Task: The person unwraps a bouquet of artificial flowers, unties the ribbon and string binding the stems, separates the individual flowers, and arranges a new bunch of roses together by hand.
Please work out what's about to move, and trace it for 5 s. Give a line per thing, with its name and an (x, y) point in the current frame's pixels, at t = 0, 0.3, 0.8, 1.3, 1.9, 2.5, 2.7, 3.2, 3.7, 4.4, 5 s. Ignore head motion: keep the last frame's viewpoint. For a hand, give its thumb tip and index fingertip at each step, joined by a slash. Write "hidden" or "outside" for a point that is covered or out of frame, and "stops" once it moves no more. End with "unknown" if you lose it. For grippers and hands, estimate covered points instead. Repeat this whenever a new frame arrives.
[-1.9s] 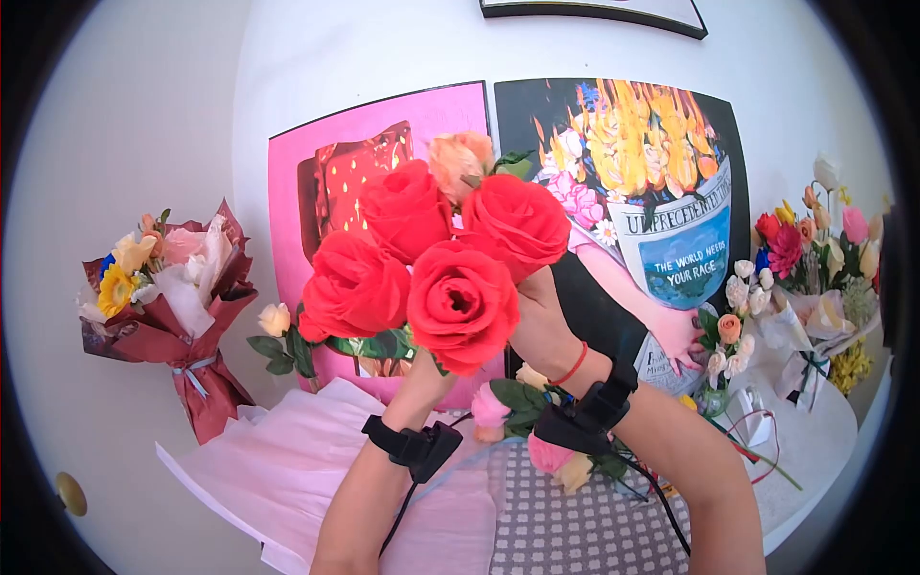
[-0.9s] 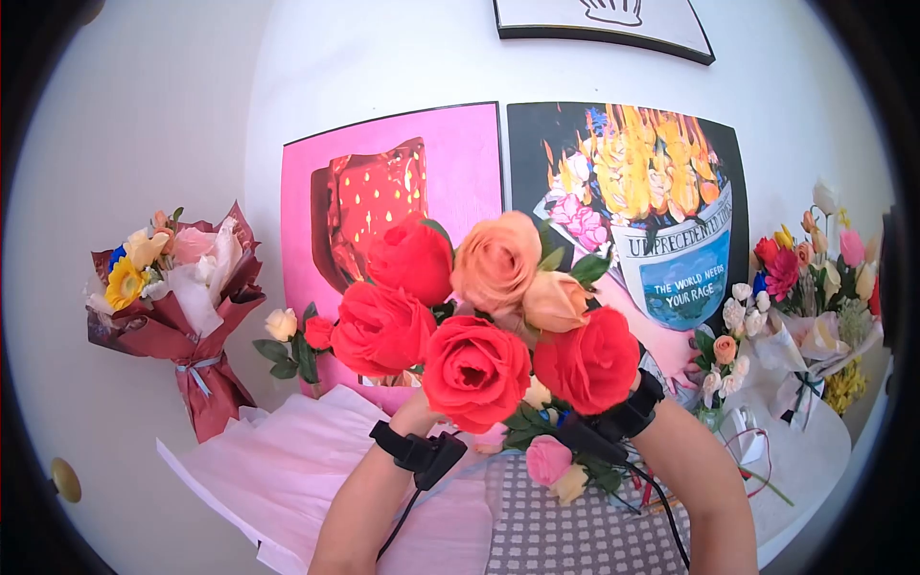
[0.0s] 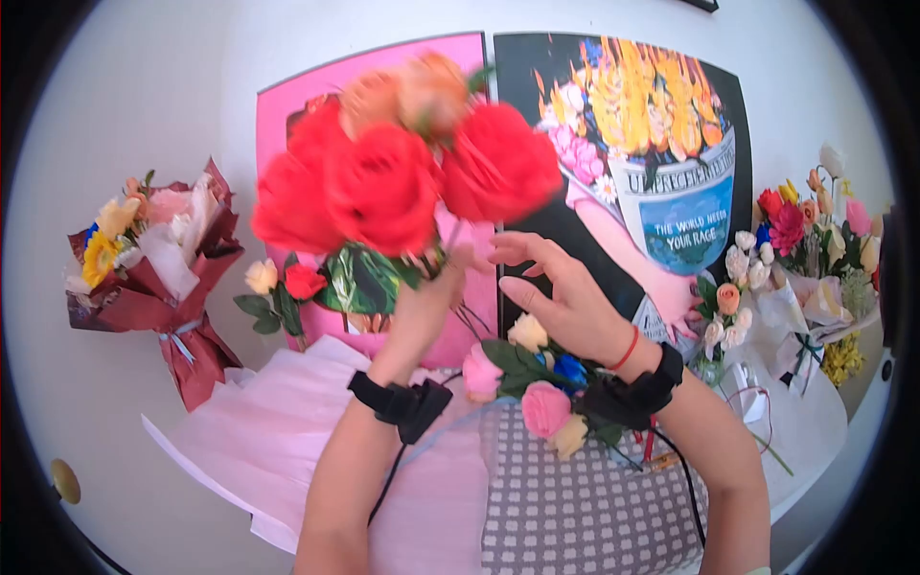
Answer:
bunch of red and peach roses: (400, 165) (408, 155) (404, 157) (417, 152) (369, 153) (397, 225) (416, 231) (438, 225) (470, 265) (470, 266) (474, 279)
peach rose stem with bud: (483, 391) (483, 391) (483, 391) (481, 386) (485, 339) (596, 119) (556, 155) (525, 122) (550, 174) (560, 178) (555, 196)
loose pink, cream and blue flowers: (538, 385) (538, 385) (528, 383) (525, 379) (565, 403) stops
left hand: (460, 246)/(476, 271) (462, 238)/(481, 272) (460, 236)/(479, 271) (464, 240)/(479, 272) (432, 224)/(455, 256) (451, 252)/(465, 271) (470, 282)/(465, 280) (488, 290)/(483, 279) (507, 272)/(493, 248) (484, 323)/(471, 289) (486, 338)/(474, 297)
right hand: (507, 288)/(499, 262) (529, 392)/(525, 386) (539, 383)/(539, 377) (536, 400)/(538, 395) (549, 356)/(550, 356) (552, 195)/(550, 196) (513, 222)/(516, 202) (477, 250)/(496, 209) (503, 296)/(500, 244) (497, 315)/(511, 265) (504, 332)/(491, 297)

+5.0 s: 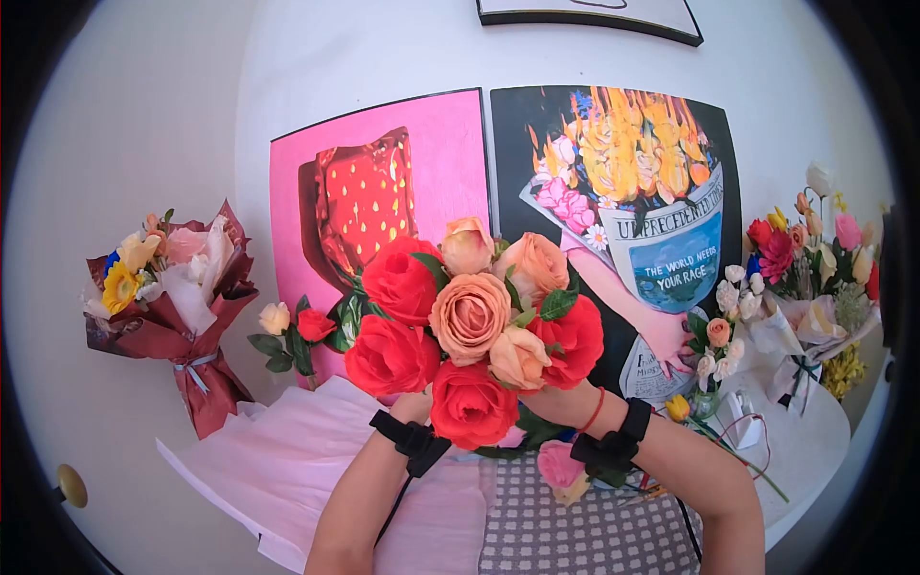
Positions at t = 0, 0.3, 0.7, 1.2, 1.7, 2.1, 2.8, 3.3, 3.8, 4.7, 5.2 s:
bunch of red and peach roses: (471, 328) (478, 325) (483, 313) (475, 307) (478, 291) (476, 283) (479, 269) (468, 280) (477, 326) (399, 325) hidden
single red rose: hidden hidden hidden hidden hidden hidden (416, 325) (442, 345) (488, 410) (645, 295) (553, 233)
left hand: (484, 380)/(473, 343) (484, 386)/(475, 346) (484, 394)/(476, 351) (499, 389)/(493, 342) (500, 393)/(496, 340) (495, 356)/(500, 359) (496, 353)/(507, 326) (494, 370)/(499, 342) (488, 376)/(487, 345) (451, 314)/(447, 353) unknown
right hand: (497, 376)/(485, 345) (490, 393)/(483, 353) (506, 373)/(502, 339) (490, 373)/(484, 350) (496, 363)/(494, 336) (500, 339)/(498, 326) (500, 359)/(508, 341) (489, 376)/(481, 349) (501, 390)/(496, 375) (573, 344)/(564, 343) (536, 326)/(534, 316)

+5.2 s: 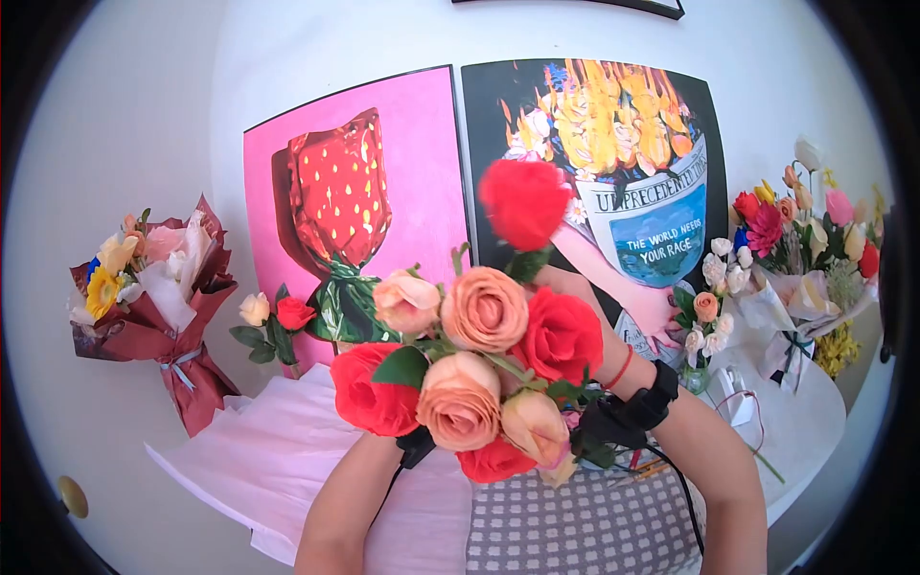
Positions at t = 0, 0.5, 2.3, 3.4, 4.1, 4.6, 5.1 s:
single red rose: (523, 206) (478, 221) hidden hidden hidden hidden hidden
right hand: (509, 303)/(507, 292) (496, 353)/(493, 307) unknown

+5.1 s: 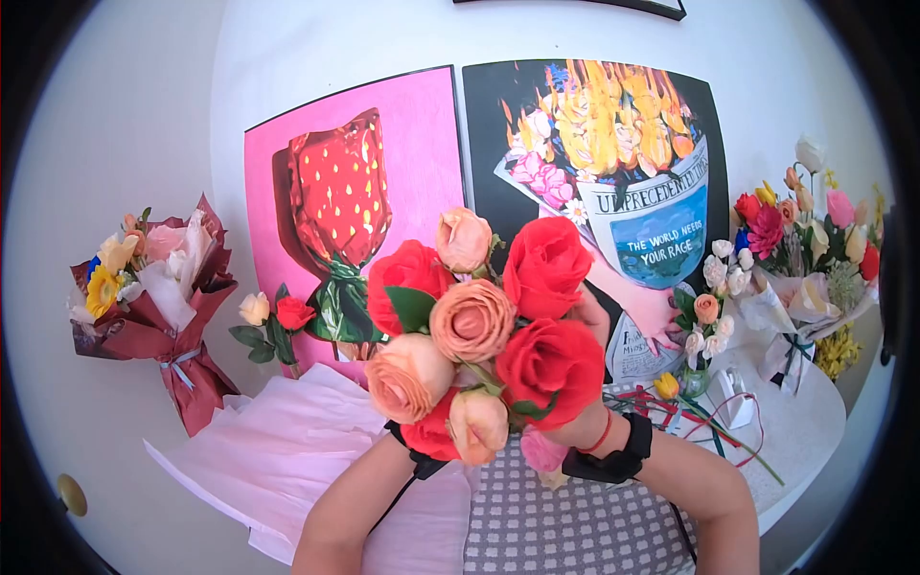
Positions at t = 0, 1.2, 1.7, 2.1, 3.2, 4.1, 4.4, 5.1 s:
bunch of red and peach roses: (486, 338) (509, 373) (501, 345) (522, 318) (413, 194) (415, 250) (473, 309) (557, 307)
loose pink, cream and blue flowers: (543, 448) (543, 448) (543, 448) (543, 448) (543, 448) (543, 448) (543, 448) (517, 394)
right hand: (500, 373)/(550, 299) (577, 338)/(567, 325) (575, 339)/(566, 309) (538, 395)/(531, 362) (493, 334)/(501, 313) (578, 351)/(593, 320) (607, 397)/(616, 368) (649, 366)/(659, 362)

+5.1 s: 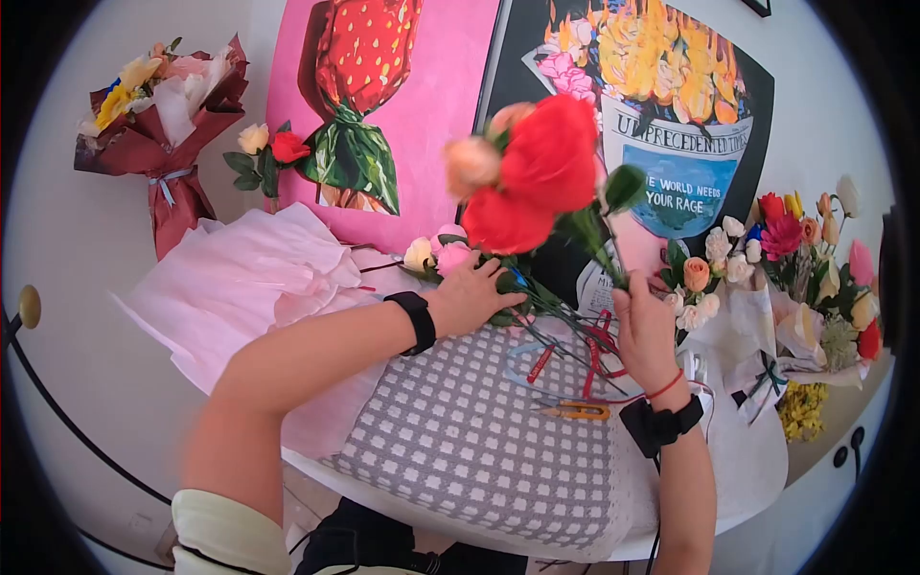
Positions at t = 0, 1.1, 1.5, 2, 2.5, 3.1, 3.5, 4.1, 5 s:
bunch of red and peach roses: (539, 187) (558, 230) (517, 234) (521, 254) (530, 252) (519, 279) (511, 283) (498, 332) (520, 333)
loose pink, cream and blue flowers: (474, 273) (447, 260) stops
left hand: (486, 313)/(523, 293) (579, 297)/(588, 279) (578, 284)/(582, 269) (582, 299)/(585, 284) (574, 316)/(570, 296) (575, 315)/(567, 282) unknown
right hand: (617, 289)/(629, 290) (592, 315)/(603, 308) (581, 322)/(595, 317) (582, 327)/(589, 296) (577, 333)/(583, 291) (574, 340)/(584, 327) (581, 337)/(586, 327) (571, 349)/(580, 335) (579, 356)/(580, 331)

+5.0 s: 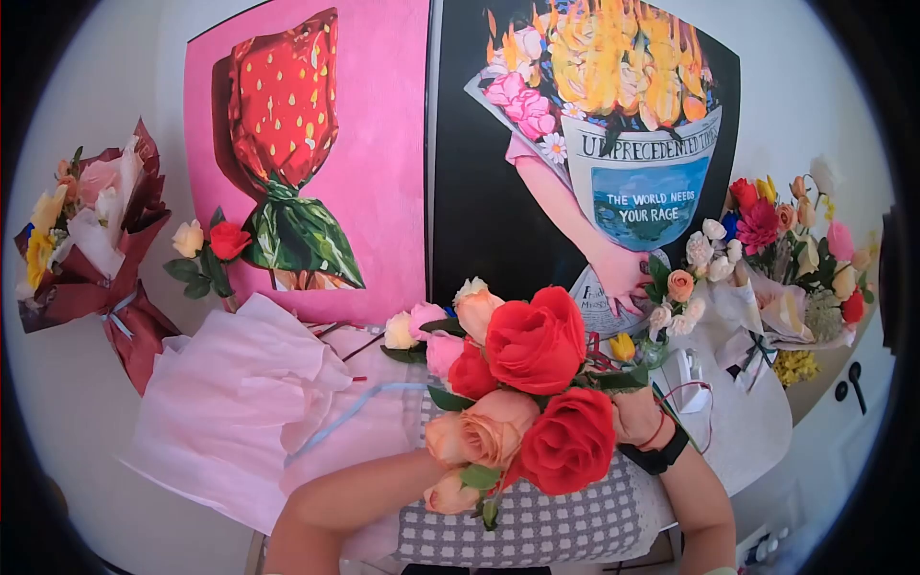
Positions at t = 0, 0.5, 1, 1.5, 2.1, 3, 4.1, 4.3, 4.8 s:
bunch of red and peach roses: (525, 400) (520, 389) (514, 330) (532, 298) (602, 258) (593, 318) (578, 319) (583, 328) (596, 328)
right hand: (586, 409)/(582, 385) (583, 400)/(580, 384) (588, 388)/(585, 367) (581, 379)/(574, 348) (605, 360)/(607, 357) (628, 355)/(624, 343) (637, 364)/(648, 354) (629, 368)/(637, 354) (627, 366)/(638, 361)

